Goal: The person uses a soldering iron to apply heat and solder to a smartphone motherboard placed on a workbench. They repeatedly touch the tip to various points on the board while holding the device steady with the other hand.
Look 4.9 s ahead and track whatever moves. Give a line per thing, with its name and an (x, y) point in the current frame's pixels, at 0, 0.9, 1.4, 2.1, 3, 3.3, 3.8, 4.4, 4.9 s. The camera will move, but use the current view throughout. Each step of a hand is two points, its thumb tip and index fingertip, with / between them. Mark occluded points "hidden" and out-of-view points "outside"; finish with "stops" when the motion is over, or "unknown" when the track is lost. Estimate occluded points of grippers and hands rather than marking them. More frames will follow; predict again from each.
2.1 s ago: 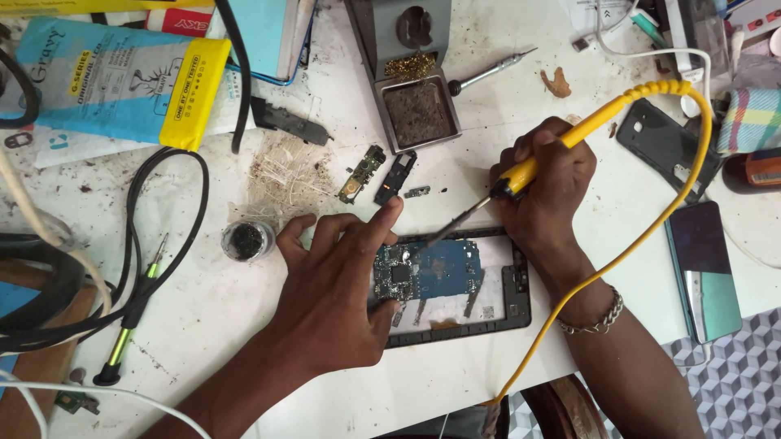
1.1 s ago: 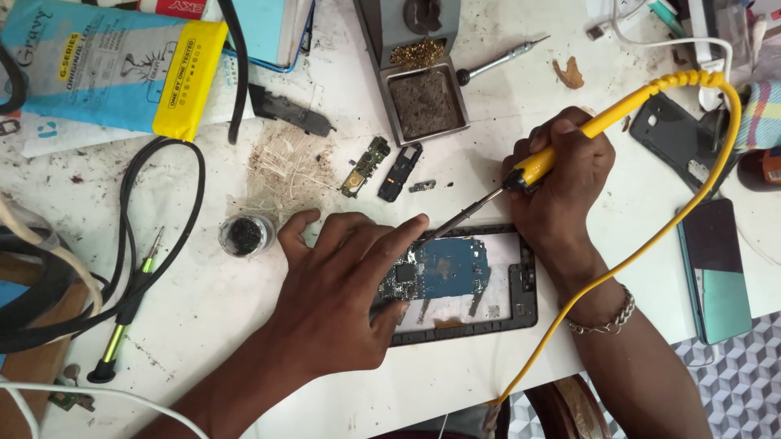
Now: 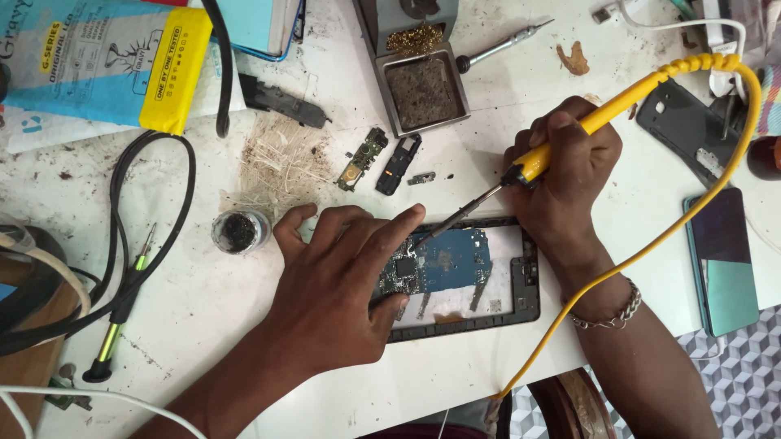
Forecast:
right hand: (564, 111)/(548, 136) (570, 110)/(560, 140) (566, 112)/(551, 144) (576, 108)/(568, 142) (571, 111)/(557, 139) (572, 113)/(553, 139) (576, 111)/(564, 131) (581, 108)/(566, 138) (579, 109)/(561, 142)

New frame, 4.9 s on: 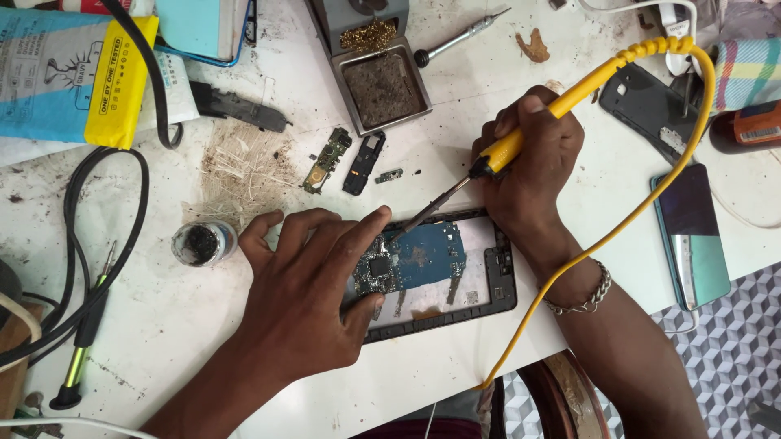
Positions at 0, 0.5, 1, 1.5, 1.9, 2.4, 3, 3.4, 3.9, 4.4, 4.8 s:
yellow soldering iron: (509, 145) (509, 146) (509, 142) (500, 148) (504, 143) (504, 143) (486, 172) stops
left hand: (377, 301)/(380, 209) (378, 302)/(381, 211) (378, 302)/(381, 211) (378, 302)/(380, 211) (377, 303)/(380, 211) (384, 305)/(377, 207) (345, 306)/(369, 204) (339, 308)/(370, 206) (340, 299)/(368, 205) (340, 287)/(363, 201) (342, 287)/(364, 201)
right hand: (534, 95)/(521, 129) (534, 96)/(519, 127) (534, 97)/(518, 127) (521, 97)/(503, 135) (528, 89)/(509, 128) (527, 89)/(509, 130) (508, 116)/(492, 163) (515, 116)/(496, 160) stops

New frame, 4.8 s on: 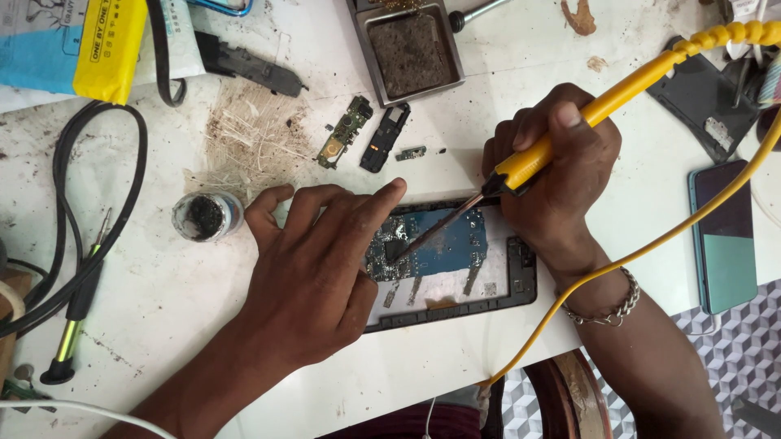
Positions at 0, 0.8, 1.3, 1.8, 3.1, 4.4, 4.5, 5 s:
yellow soldering iron: (530, 161) (539, 204) (556, 265) (555, 257) (552, 246) (573, 233) (588, 222) (577, 201)
left hand: (357, 273)/(392, 183) (348, 290)/(406, 195) (348, 291)/(403, 194) (351, 289)/(403, 194) (349, 288)/(402, 198) (343, 264)/(384, 194) (345, 261)/(382, 206) (346, 269)/(379, 219)
right hand: (575, 101)/(538, 147) (584, 165)/(558, 185) (602, 256)/(576, 250) (604, 242)/(572, 240) (607, 228)/(574, 228) (650, 214)/(596, 216) (670, 206)/(616, 207) (648, 173)/(605, 182)

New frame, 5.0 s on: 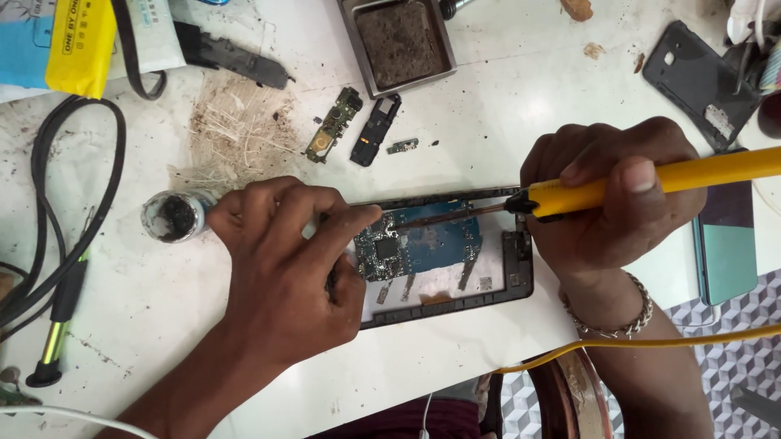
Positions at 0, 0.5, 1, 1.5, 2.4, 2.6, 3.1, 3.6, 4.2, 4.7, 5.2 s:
yellow soldering iron: (570, 195) (563, 189) (554, 166) (543, 130) (549, 121) (547, 122) (550, 124) (546, 126) (537, 123) (521, 120) (528, 120)
left hand: (336, 267)/(368, 215) (336, 260)/(368, 214) (338, 262)/(364, 200) stops
right hand: (642, 165)/(599, 175) (633, 156)/(594, 171) (619, 128)/(578, 150) (590, 78)/(559, 118) (610, 71)/(568, 103) (601, 75)/(569, 115) (607, 78)/(573, 110) (599, 79)/(568, 110) (589, 73)/(554, 105) (571, 72)/(531, 110) (581, 72)/(543, 115)

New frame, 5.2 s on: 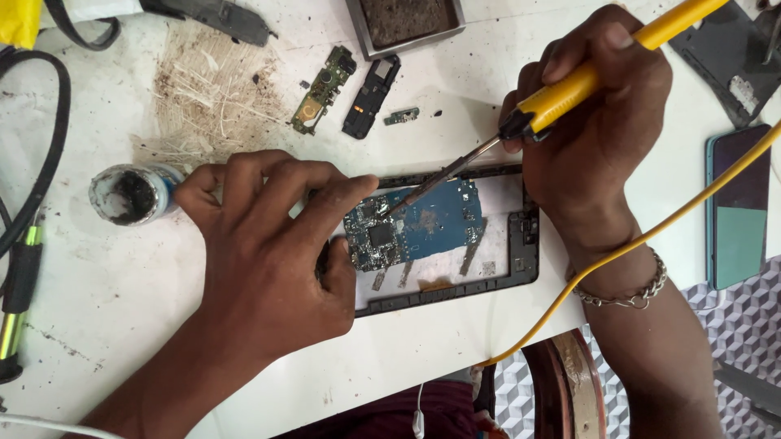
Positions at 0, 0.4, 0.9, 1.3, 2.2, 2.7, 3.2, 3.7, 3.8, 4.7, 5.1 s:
yellow soldering iron: (559, 99) (545, 122) (541, 144) (546, 144) (545, 143) (544, 145) (544, 137) (560, 134) (541, 140) (553, 139) (577, 128)
left hand: (328, 248)/(366, 186) (326, 248)/(364, 185) (325, 249)/(362, 188) (324, 249)/(363, 188) (324, 249)/(364, 188) (324, 249)/(363, 190) (330, 251)/(364, 186) (329, 254)/(363, 186) (327, 253)/(361, 186) (313, 248)/(358, 191) (313, 241)/(346, 238)
right hand: (632, 44)/(576, 93) (608, 63)/(555, 115) (590, 112)/(550, 125) (603, 110)/(556, 128) (612, 102)/(558, 130) (610, 97)/(558, 131) (603, 92)/(553, 133) (619, 83)/(560, 130) (607, 93)/(554, 139) (613, 92)/(559, 131) (652, 78)/(590, 120)

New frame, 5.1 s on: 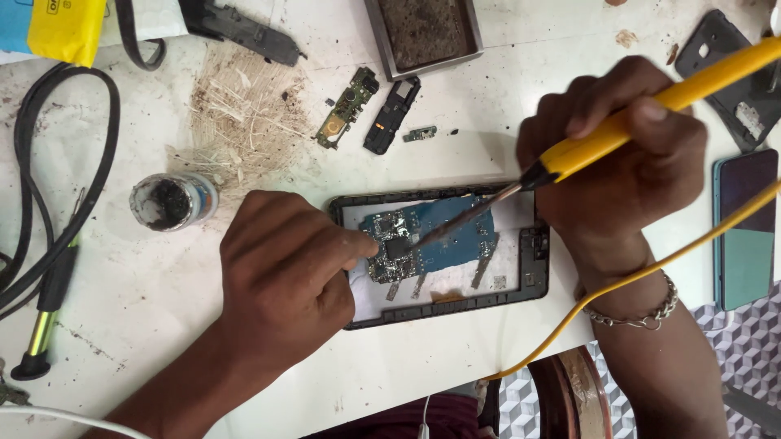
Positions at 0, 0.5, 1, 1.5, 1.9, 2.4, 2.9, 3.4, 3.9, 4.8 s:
yellow soldering iron: (585, 148) (600, 130) (592, 132) (578, 136) (573, 134) (562, 131) stops
left hand: (330, 249)/(363, 247) (318, 259)/(341, 269) (317, 252)/(349, 253) (338, 250)/(375, 228) (335, 250)/(377, 211) (336, 250)/(378, 210) (334, 249)/(376, 210) (336, 247)/(373, 211) (333, 244)/(374, 205) (337, 244)/(375, 205)
right hand: (655, 103)/(596, 140) (683, 86)/(620, 123) (667, 91)/(609, 126) (646, 95)/(596, 126) (637, 97)/(586, 127) (623, 88)/(574, 129) (621, 84)/(570, 126) (622, 88)/(572, 123) (614, 93)/(566, 127) (616, 89)/(565, 130)

